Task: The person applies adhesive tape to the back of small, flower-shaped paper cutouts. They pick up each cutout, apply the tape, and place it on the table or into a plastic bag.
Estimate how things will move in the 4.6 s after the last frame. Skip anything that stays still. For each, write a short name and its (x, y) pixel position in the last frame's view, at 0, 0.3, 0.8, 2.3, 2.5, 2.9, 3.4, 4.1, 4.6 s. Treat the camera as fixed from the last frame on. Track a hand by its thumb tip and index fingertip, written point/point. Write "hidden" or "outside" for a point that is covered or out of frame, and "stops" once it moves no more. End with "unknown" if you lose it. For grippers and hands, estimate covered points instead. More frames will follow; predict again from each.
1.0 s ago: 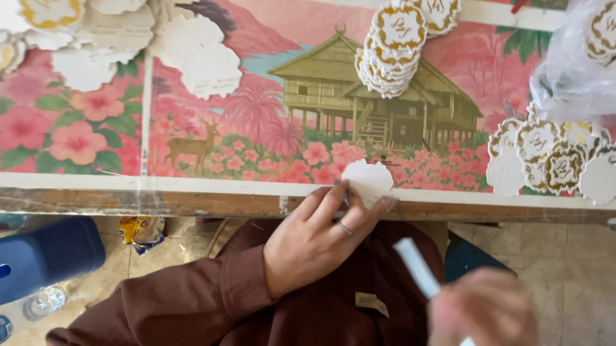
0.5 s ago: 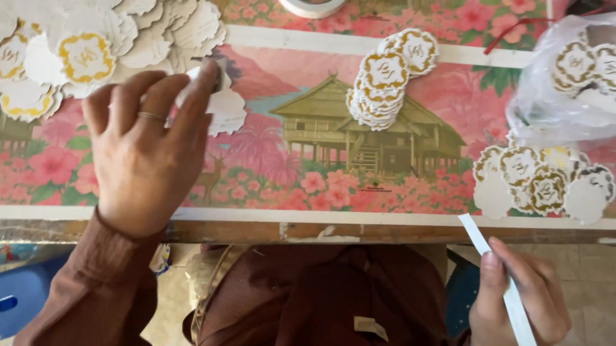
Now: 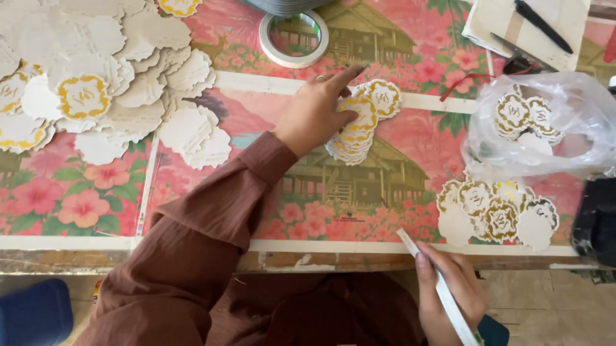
white adhesive tape roll: (457, 312) (461, 295) (394, 298) (390, 343) outside (431, 335) (417, 306) (433, 303) (428, 295)
flower-shaped paper cutout: (357, 114) (368, 121) (346, 222) (333, 230) (333, 227) (339, 241) (346, 246) (356, 239) (347, 219)
left hand: (352, 115)/(360, 64) (358, 115)/(359, 67) (345, 214)/(344, 160) (333, 280)/(336, 245) (336, 271)/(340, 241) (335, 250)/(348, 204) (350, 238)/(357, 189) (351, 232)/(359, 194) (332, 217)/(328, 168)
right hand: (421, 255)/(423, 244) (423, 240)/(425, 226) (352, 243)/(357, 229) (350, 280)/(355, 269) (356, 326)/(359, 327) (404, 270)/(405, 260) (369, 253)/(372, 235) (388, 244)/(393, 243) (395, 234)/(407, 225)

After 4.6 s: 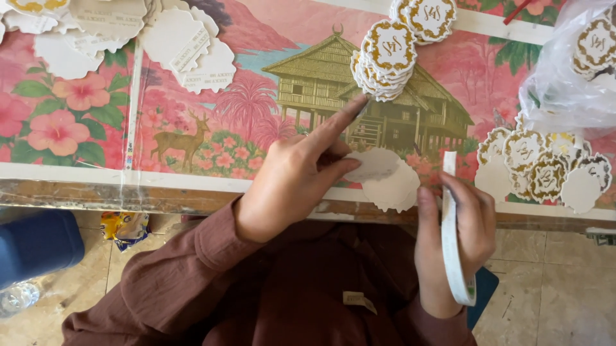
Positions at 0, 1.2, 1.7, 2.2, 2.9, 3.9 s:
white adhesive tape roll: (456, 256) (495, 255) (484, 250) (441, 325) (447, 278) (487, 289)
flower-shaped paper cutout: (372, 166) (198, 44) stops
flower-shaped paper cutout: (393, 187) (388, 175) (389, 179) (388, 176) (391, 178) (260, 64)
flower-shaped paper cutout: hidden hidden hidden (408, 188) hidden (374, 216)
left hand: (354, 164)/(358, 100) (361, 211)/(394, 187) (366, 214)/(401, 194) (385, 215)/(410, 187) (375, 179)/(403, 129) (362, 226)/(394, 215)
right hand: (425, 187)/(442, 177) (432, 204)/(432, 180) (414, 194)/(411, 169) (407, 250)/(412, 242) (404, 215)/(407, 201) (450, 229)/(450, 216)

